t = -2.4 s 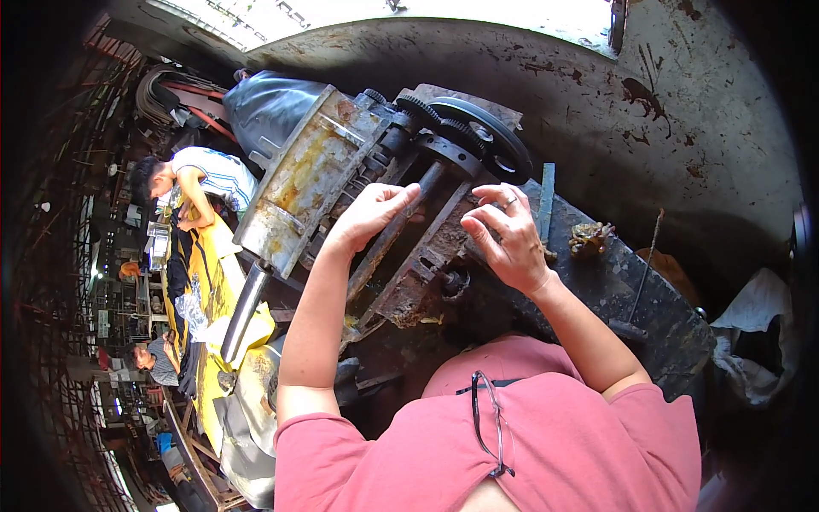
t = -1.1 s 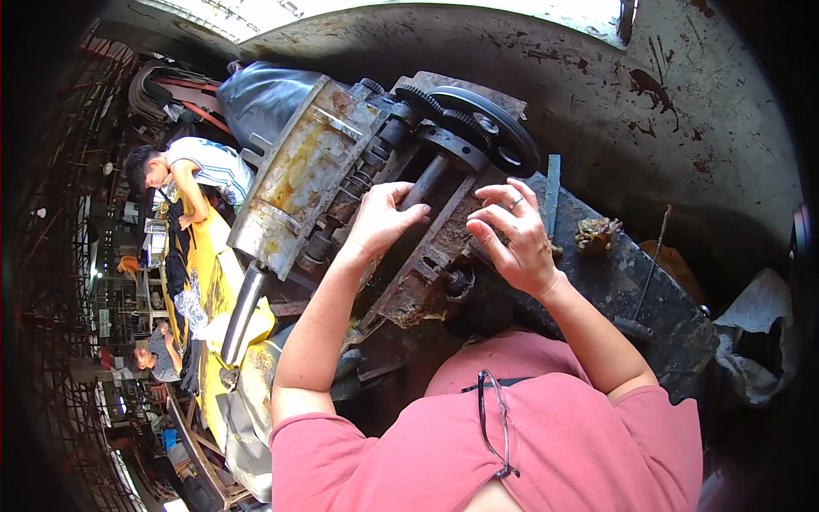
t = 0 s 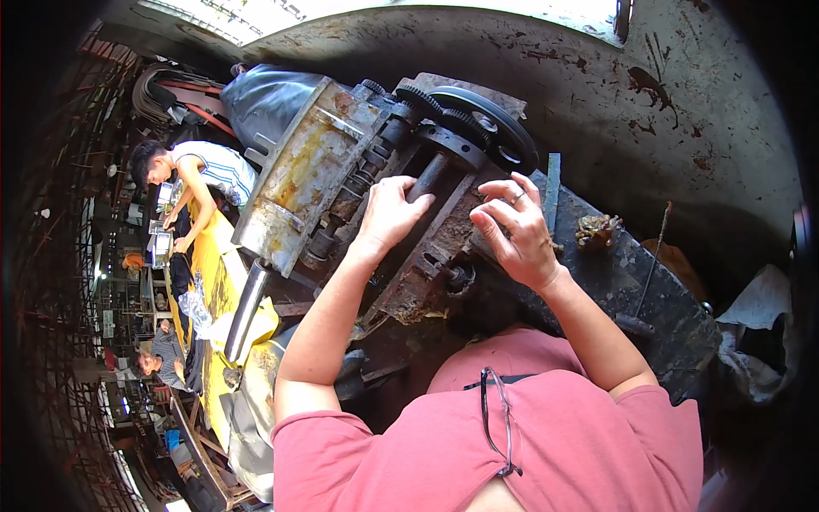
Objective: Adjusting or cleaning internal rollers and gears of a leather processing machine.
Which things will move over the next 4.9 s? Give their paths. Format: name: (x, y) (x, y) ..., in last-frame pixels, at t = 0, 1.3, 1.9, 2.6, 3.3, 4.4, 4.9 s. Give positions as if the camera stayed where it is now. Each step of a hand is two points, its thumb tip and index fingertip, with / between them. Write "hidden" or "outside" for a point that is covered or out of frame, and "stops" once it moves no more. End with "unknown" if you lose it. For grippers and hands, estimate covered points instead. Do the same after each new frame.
dark steel roller shaft: (408, 202) (402, 209) (407, 204) (410, 202) (399, 214) (392, 225) (392, 225)
left hand: (430, 200)/(421, 186) (426, 201)/(425, 197) (424, 204)/(418, 194) (424, 202)/(416, 188) (418, 226)/(413, 185) (371, 222)/(366, 213) (354, 214)/(403, 187)

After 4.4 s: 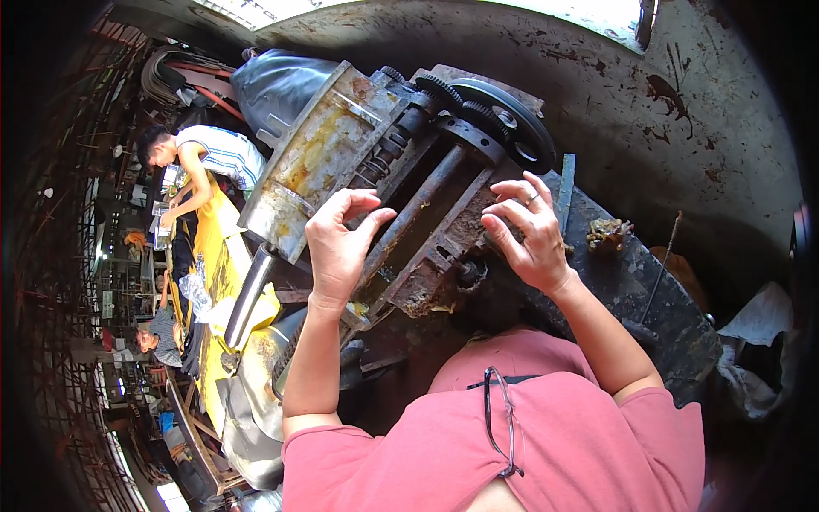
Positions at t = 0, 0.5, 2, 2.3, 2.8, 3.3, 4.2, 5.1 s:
dark steel roller shaft: (407, 216) (407, 216) (426, 194) (425, 195) (421, 198) (416, 208) (412, 210) (424, 202)
left hand: (385, 211)/(380, 203) (369, 203)/(421, 178) (440, 197)/(423, 189) (433, 203)/(426, 188) (442, 200)/(432, 195) (433, 215)/(436, 186) (434, 212)/(441, 194) (436, 215)/(425, 181)
right hand: (484, 224)/(492, 216) (477, 216)/(473, 178) (490, 205)/(492, 193) (493, 204)/(494, 195) (487, 213)/(490, 198) (495, 209)/(494, 197) (488, 220)/(489, 203) (490, 219)/(490, 202)

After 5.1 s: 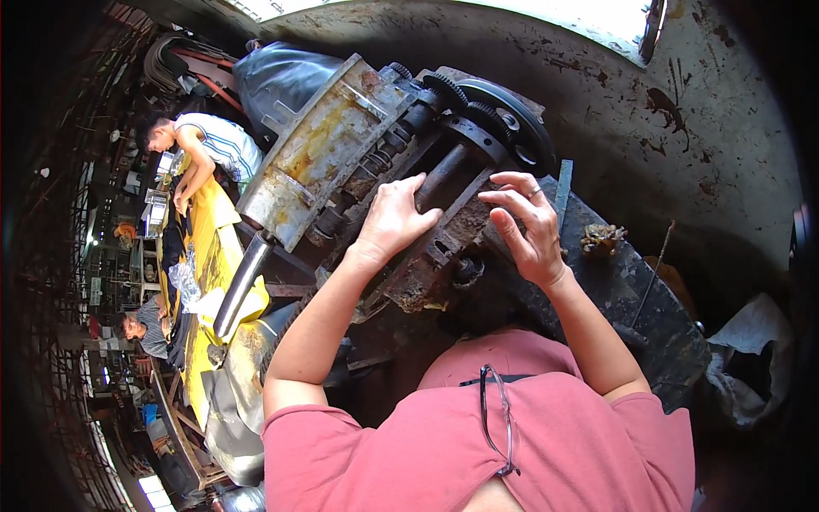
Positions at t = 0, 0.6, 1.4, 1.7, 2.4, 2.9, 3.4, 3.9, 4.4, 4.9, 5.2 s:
dark steel roller shaft: (420, 200) (412, 204) (407, 209) (406, 212) (409, 206) (408, 206) (404, 210) (403, 213) (408, 207) (405, 212) (403, 213)
left hand: (432, 212)/(422, 178) (420, 212)/(423, 170) (430, 219)/(440, 183) (433, 201)/(437, 193) (425, 219)/(439, 192) (425, 211)/(430, 199) (427, 217)/(434, 203) (418, 222)/(423, 197) (427, 212)/(422, 196) (414, 224)/(420, 190) (428, 233)/(436, 207)
right hand: (487, 216)/(487, 200) (491, 213)/(489, 201) (494, 213)/(490, 199) (488, 218)/(486, 202) (485, 228)/(484, 205) (489, 222)/(486, 204) (487, 225)/(485, 206) (490, 222)/(487, 205) (484, 230)/(483, 208) (488, 225)/(486, 206) (490, 233)/(486, 207)

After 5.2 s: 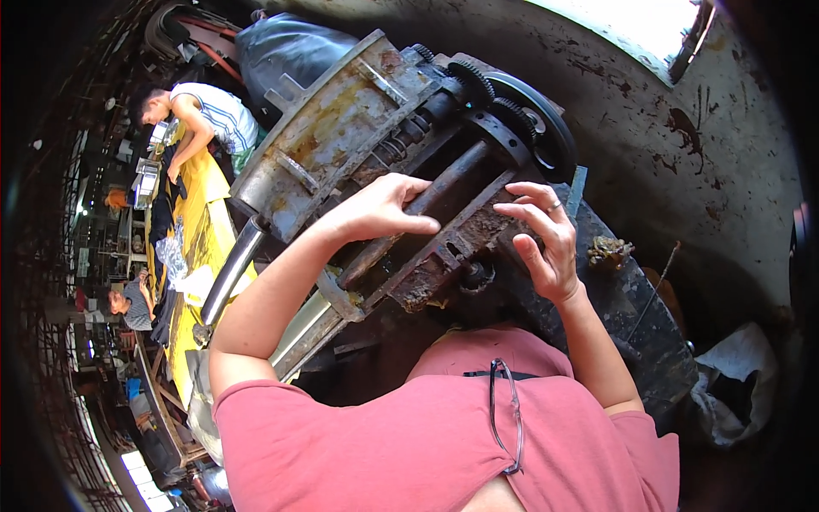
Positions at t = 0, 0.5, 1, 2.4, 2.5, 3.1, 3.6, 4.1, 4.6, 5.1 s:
left hand: (438, 230)/(446, 202) (429, 221)/(434, 182) (440, 217)/(444, 196) (415, 231)/(431, 182) (416, 234)/(431, 184) (416, 226)/(411, 202) (404, 239)/(404, 205) (273, 304)/(287, 310) (261, 362)/(246, 357) (301, 325)/(282, 311)
right hand: (507, 240)/(504, 210) (519, 233)/(506, 206) (515, 240)/(505, 208) (508, 237)/(502, 209) (506, 240)/(501, 209) (501, 236)/(498, 212) (499, 236)/(495, 212) (406, 243)/(416, 222) (380, 268)/(357, 254) (381, 289)/(377, 288)

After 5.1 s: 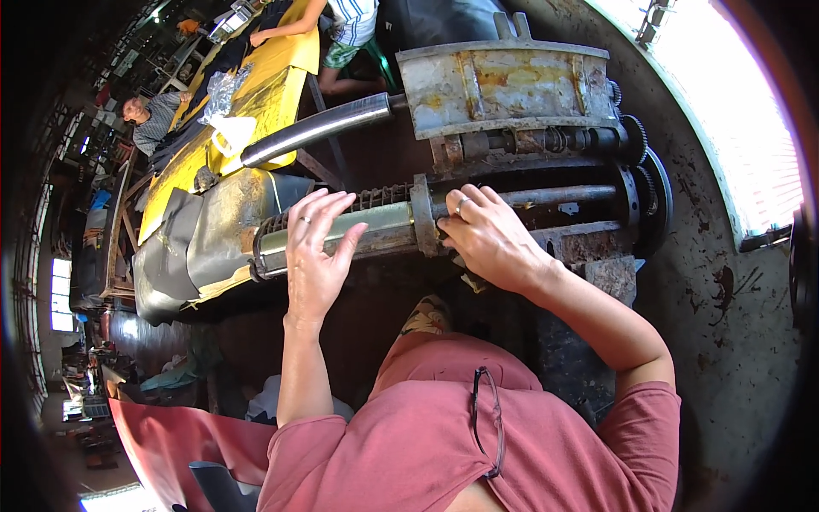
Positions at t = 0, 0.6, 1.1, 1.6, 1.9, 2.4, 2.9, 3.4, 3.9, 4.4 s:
small yellow scrap of dried glue: hidden hidden hidden hidden (455, 240) (472, 212) (545, 206) (654, 289) hidden hidden
left hand: (359, 226)/(351, 200) (379, 208)/(377, 184) (378, 205)/(380, 178) (430, 251)/(437, 222) (445, 248)/(436, 237) (452, 219)/(443, 205) (488, 178)/(515, 182) (534, 274)/(559, 248) (588, 379)/(610, 359) (609, 354)/(631, 302)
right hand: (460, 242)/(457, 239) (458, 244)/(452, 240) (461, 250)/(464, 247) (481, 248)/(479, 242) (472, 250)/(474, 246) (500, 254)/(488, 217) (550, 260)/(563, 213) (651, 317)/(660, 294) (630, 358)/(648, 336) (626, 349)/(640, 331)

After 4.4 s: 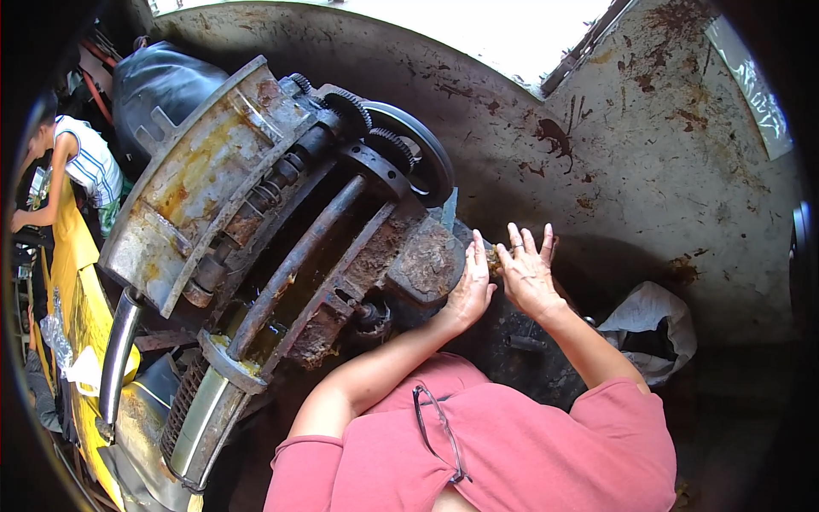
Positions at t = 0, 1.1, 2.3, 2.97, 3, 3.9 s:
right hand: (505, 270)/(504, 245) (558, 246)/(558, 225) (505, 276)/(491, 249) (486, 272)/(479, 244) (486, 273)/(479, 244) (491, 284)/(485, 261)

